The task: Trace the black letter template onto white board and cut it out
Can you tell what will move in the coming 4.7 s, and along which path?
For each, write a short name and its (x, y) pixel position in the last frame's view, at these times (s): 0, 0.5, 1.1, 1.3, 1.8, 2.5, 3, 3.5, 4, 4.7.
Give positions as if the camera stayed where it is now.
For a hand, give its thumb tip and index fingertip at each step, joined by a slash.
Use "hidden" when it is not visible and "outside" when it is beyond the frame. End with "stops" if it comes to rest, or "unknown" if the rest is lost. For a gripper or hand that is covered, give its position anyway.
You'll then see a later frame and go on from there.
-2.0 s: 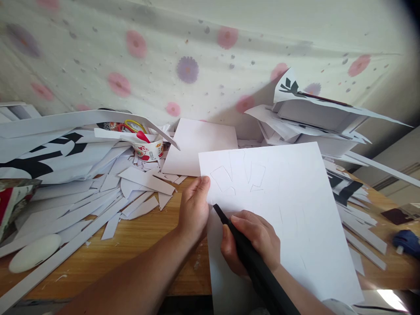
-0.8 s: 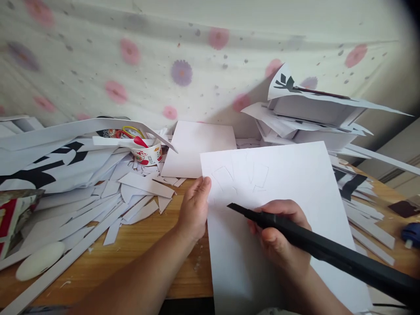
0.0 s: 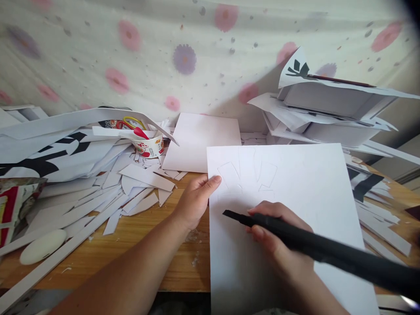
black utility knife: (318, 248) (276, 262) (274, 263) (276, 264) (315, 248) (332, 261) (312, 259) (319, 260) (330, 259) (338, 260)
left hand: (221, 176)/(223, 186) (220, 175)/(223, 190) (220, 175)/(224, 189) (220, 175)/(225, 188) (220, 175)/(228, 184) (221, 176)/(228, 182) (221, 176)/(228, 187) (220, 177)/(220, 192) (220, 177)/(215, 196) (221, 178)/(218, 194)
right hand: (252, 223)/(250, 216) (243, 228)/(236, 222) (241, 227)/(235, 225) (245, 229)/(239, 225) (257, 243)/(253, 215) (265, 236)/(269, 228) (245, 232)/(252, 226) (247, 228)/(255, 225) (256, 226)/(263, 225) (266, 225)/(272, 225)

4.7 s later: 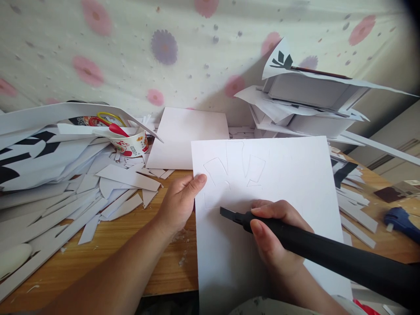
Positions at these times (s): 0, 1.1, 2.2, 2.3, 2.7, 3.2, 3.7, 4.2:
white foam board with traced lines: (268, 212) (267, 213) (247, 198) stops
black utility knife: (315, 249) hidden hidden (296, 256) (287, 256) (266, 261) (259, 261) (257, 265)
left hand: (205, 175)/(202, 192) (211, 179)/(212, 188) (202, 173)/(205, 168) (202, 173)/(205, 168) (202, 173)/(207, 169) (202, 173)/(207, 171) (201, 174)/(205, 171) (201, 174)/(202, 169)

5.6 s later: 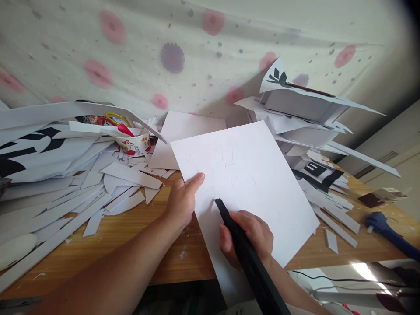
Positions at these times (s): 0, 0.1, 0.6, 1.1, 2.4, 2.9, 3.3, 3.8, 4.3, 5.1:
white foam board with traced lines: (243, 196) (243, 196) (243, 196) (243, 195) (248, 228) stops
black utility knife: (249, 258) (248, 260) (240, 268) (235, 283) (262, 267) (256, 271) (252, 286) (262, 293) (266, 294) (274, 283)
left hand: (204, 173)/(206, 171) (205, 173)/(206, 171) (204, 173)/(205, 171) (204, 174)/(204, 172) (214, 180)/(215, 183) stops
right hand: (227, 226)/(229, 217) (226, 228)/(230, 218) (222, 238)/(227, 228) (220, 253)/(225, 242) (217, 244)/(217, 238) (214, 246)/(209, 239) (217, 248)/(217, 262) (222, 255)/(212, 253) (225, 262)/(215, 257) (225, 257)/(218, 252)

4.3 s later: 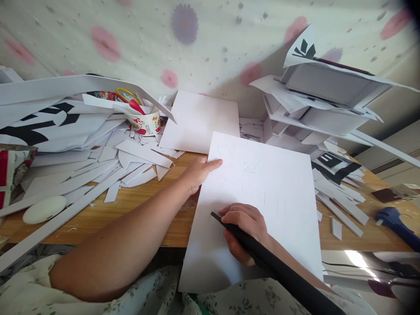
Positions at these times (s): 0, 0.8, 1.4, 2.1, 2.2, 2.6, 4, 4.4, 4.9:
black utility knife: (271, 262) (280, 254) (285, 246) (288, 235) (279, 225) (283, 219) (283, 215) (282, 215) (281, 211)
right hand: (232, 233)/(224, 227) (233, 230)/(227, 224) (235, 224)/(233, 218) (240, 234)/(235, 220) (243, 237)/(235, 218) (233, 219)/(236, 215) (230, 219)/(233, 213) stops

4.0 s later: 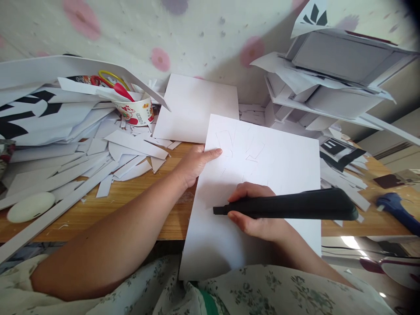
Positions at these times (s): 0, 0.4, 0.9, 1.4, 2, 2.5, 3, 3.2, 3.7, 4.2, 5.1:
white foam board with traced lines: (258, 192) (258, 191) (258, 191) (257, 192) (257, 191) (257, 191) (257, 191) (257, 192) (255, 194) (254, 190) (253, 173)
black utility knife: (285, 207) (285, 207) (283, 202) (283, 194) (285, 191) (285, 182) (287, 176) (287, 174) (288, 169) (307, 173) (292, 212)
left hand: (225, 151)/(223, 155) (226, 151)/(223, 154) (225, 150)/(223, 154) (225, 150)/(223, 154) (226, 150)/(225, 153) (226, 150)/(225, 153) (227, 151)/(226, 153) (227, 151)/(226, 153) (226, 152)/(225, 155) (220, 145)/(219, 148) (216, 142)/(213, 139)
right hand: (229, 212)/(232, 205) (230, 214)/(232, 207) (230, 211)/(231, 206) (233, 205)/(235, 201) (235, 203)/(237, 198) (237, 201)/(240, 195) (242, 193)/(245, 189) (243, 190)/(246, 187) (245, 186)/(247, 181) (282, 176)/(271, 176) (247, 178)/(253, 175)

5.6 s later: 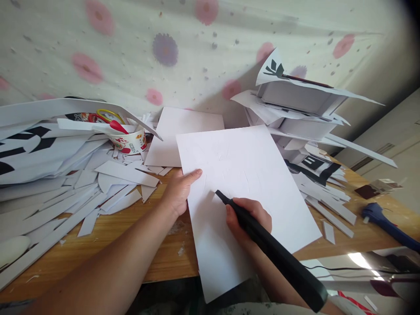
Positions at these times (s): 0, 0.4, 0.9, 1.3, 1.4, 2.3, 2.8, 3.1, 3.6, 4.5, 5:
black utility knife: (267, 243) (261, 253) (261, 264) (259, 272) (259, 273) (261, 289) (263, 300) (264, 304) (269, 314) (290, 238) (279, 238)
right hand: (230, 206)/(234, 203) (228, 213)/(231, 209) (228, 220)/(230, 216) (229, 228)/(231, 222) (230, 229)/(231, 223) (235, 246)/(237, 241) (239, 255)/(240, 251) (241, 261)/(242, 257) (247, 272)/(248, 272) (251, 206)/(259, 197) (244, 207)/(248, 199)

